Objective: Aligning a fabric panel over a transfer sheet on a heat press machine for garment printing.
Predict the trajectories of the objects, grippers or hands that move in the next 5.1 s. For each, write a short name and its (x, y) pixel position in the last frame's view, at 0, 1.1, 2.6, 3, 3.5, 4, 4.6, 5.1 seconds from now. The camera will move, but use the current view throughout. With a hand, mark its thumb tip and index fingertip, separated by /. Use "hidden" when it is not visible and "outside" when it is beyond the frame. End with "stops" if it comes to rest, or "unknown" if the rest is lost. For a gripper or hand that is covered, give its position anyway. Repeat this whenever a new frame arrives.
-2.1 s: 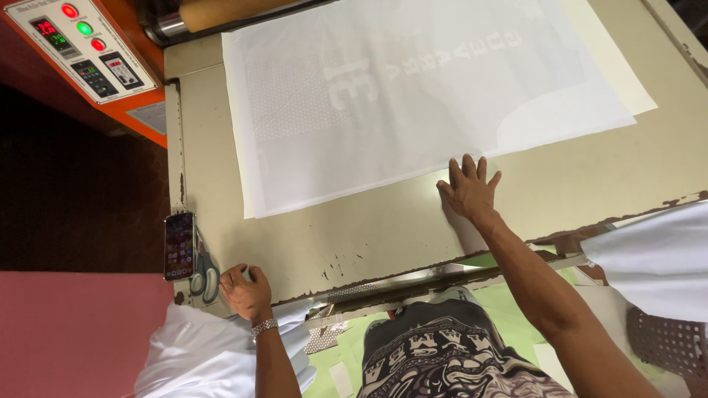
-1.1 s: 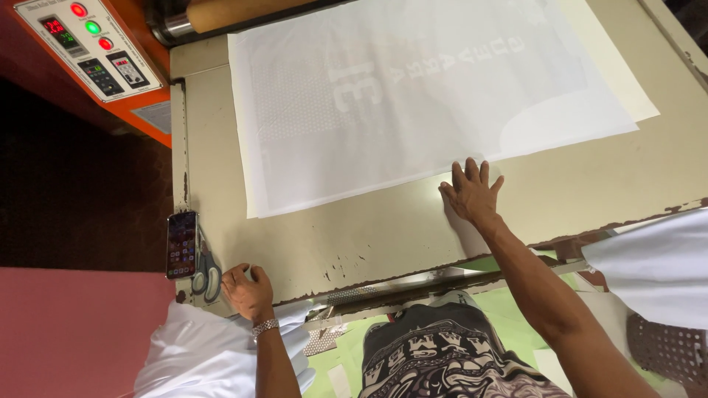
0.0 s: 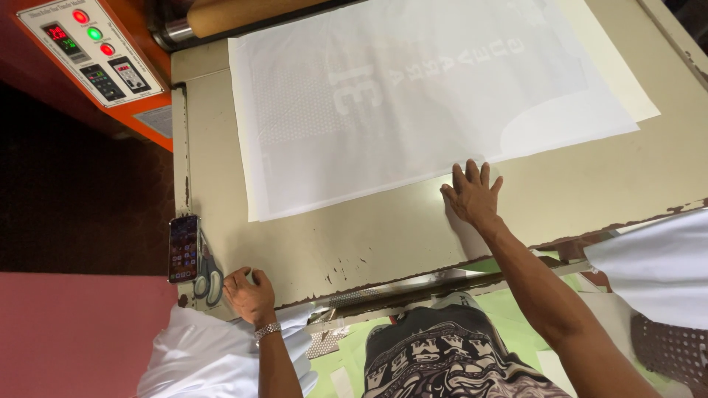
white fabric panel layered on transfer paper with faint 31: (423, 96) (421, 88) (419, 83) (418, 80) (416, 78) (415, 76) stops
right hand: (443, 183)/(455, 167) (439, 179)/(450, 163) (435, 174)/(447, 157) (435, 172)/(446, 156) (435, 170)/(445, 154) (434, 169)/(445, 152) (432, 162)/(443, 149) (432, 162)/(443, 148)

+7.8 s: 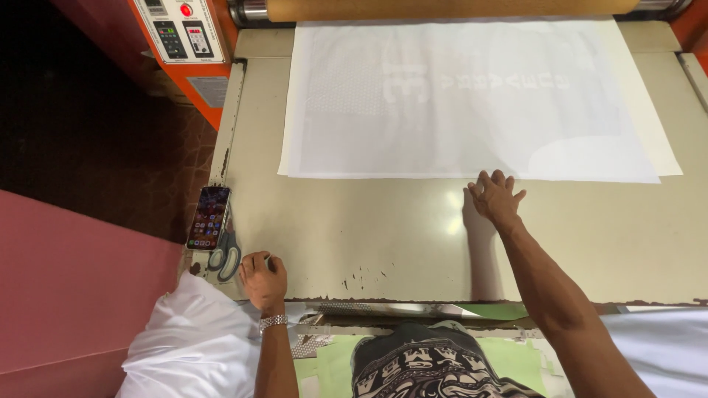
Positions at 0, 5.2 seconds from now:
white fabric panel layered on transfer paper with faint 31: (467, 97) (422, 86)

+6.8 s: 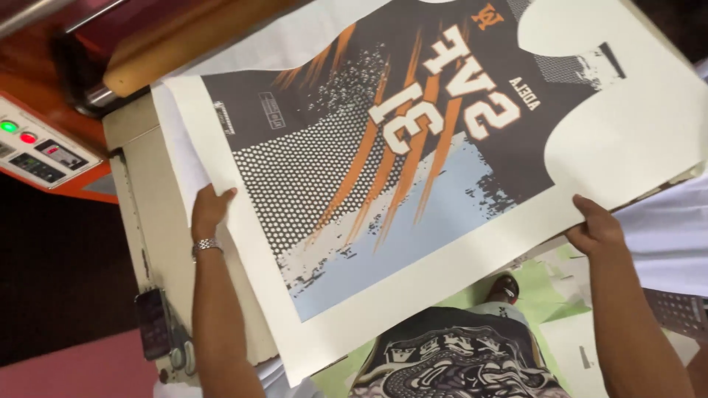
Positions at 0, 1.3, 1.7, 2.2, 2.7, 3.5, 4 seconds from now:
transfer sheet printed with black, orange and blue jersey: (409, 144) (392, 125) (392, 121) (399, 121) (385, 206) stops
plain white fabric panel: (669, 238) (669, 238) outside outside outside (585, 342) (542, 357)
left hand: (235, 188)/(224, 192) (445, 270)/(428, 248) (507, 261)/(480, 244) (544, 256)/(518, 249) outside outside outside
right hand: (575, 196)/(579, 201) outside outside outside outside outside/(705, 388) outside

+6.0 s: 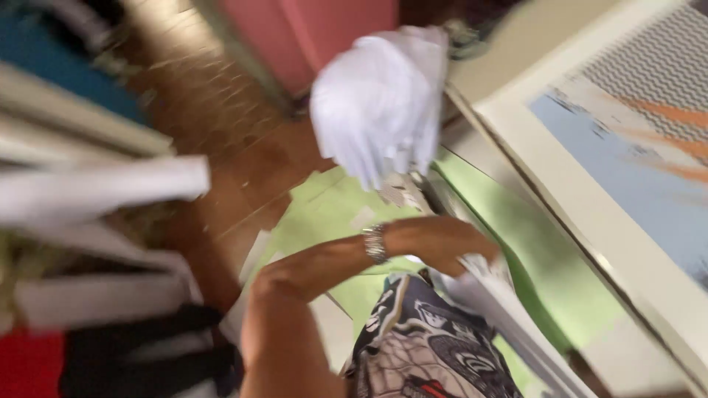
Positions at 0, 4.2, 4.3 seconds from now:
plain white fabric panel: (509, 315) outside outside
left hand: (463, 275)/(494, 266) (633, 9)/(639, 5) (605, 34)/(619, 25)
right hand: (572, 346)/(647, 340) outside outside

